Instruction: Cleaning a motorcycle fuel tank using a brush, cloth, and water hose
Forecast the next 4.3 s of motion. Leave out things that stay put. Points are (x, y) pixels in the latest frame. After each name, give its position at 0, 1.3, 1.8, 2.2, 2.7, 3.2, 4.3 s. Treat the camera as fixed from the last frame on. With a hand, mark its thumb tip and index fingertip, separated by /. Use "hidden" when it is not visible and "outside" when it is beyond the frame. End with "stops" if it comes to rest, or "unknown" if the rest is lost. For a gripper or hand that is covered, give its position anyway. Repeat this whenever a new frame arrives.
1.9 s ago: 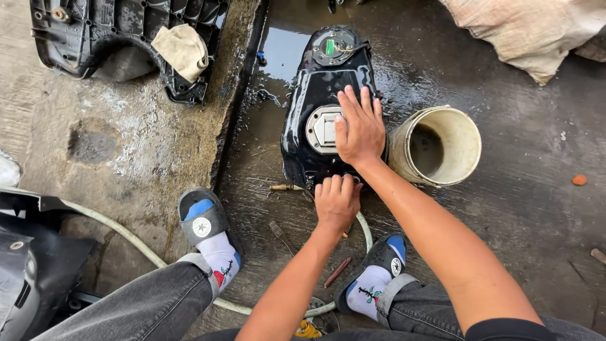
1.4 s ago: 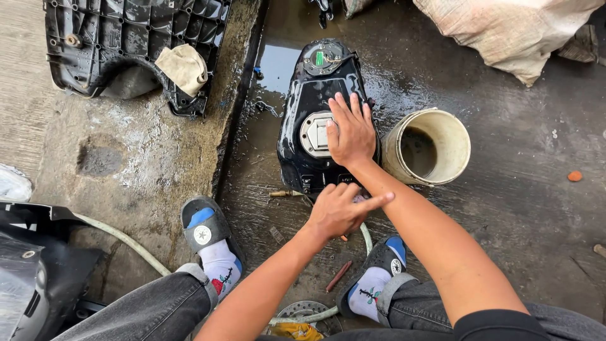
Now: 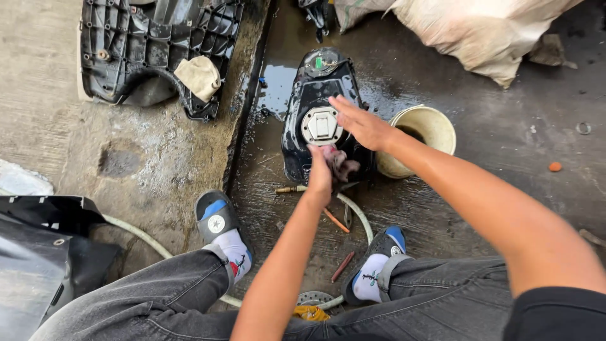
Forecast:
black motorcycle fuel tank: (325, 118) (332, 122) (338, 112) (331, 107) (328, 94) (323, 91) (309, 86)
pink-grey cleaning rag: (340, 163) (401, 168) (417, 161) (416, 89) (373, 72) (368, 75) (341, 92)
left hand: (310, 141)/(339, 146) (340, 178)/(331, 172) (345, 145)/(335, 138) (338, 97)/(328, 93) (340, 83)/(331, 79) (338, 77)/(329, 74) (275, 118)/(274, 55)
right hand: (336, 119)/(327, 96) (400, 181)/(400, 162) (422, 171)/(413, 164) (414, 105)/(406, 79) (369, 79)/(363, 57) (363, 86)/(361, 61) (344, 109)/(334, 83)

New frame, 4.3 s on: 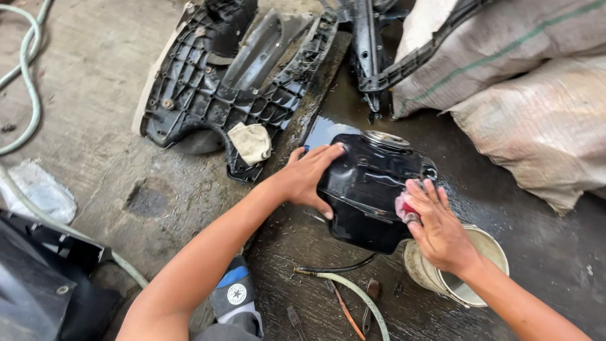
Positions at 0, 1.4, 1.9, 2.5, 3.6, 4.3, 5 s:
pink-grey cleaning rag: (409, 206) (386, 192) (371, 192) (344, 187) (349, 160) (365, 208) (340, 195)
left hand: (333, 220)/(343, 148) (338, 222)/(345, 152) (337, 226)/(343, 156) (341, 226)/(339, 149) (338, 166)/(340, 158) (351, 205)/(361, 199) (322, 188)/(340, 186)
right hand: (409, 224)/(404, 195) (404, 205)/(386, 197) (386, 200)/(362, 201) (356, 199)/(351, 172) (377, 183)/(372, 166) (382, 176)/(377, 160) (389, 170)/(380, 158)

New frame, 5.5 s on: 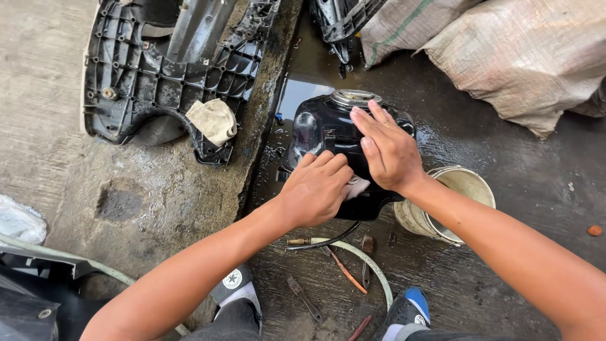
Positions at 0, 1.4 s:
pink-grey cleaning rag: (355, 187) (375, 127)
left hand: (348, 187)/(343, 180) (338, 136)/(352, 112)
right hand: (364, 136)/(349, 114) (372, 138)/(369, 110)

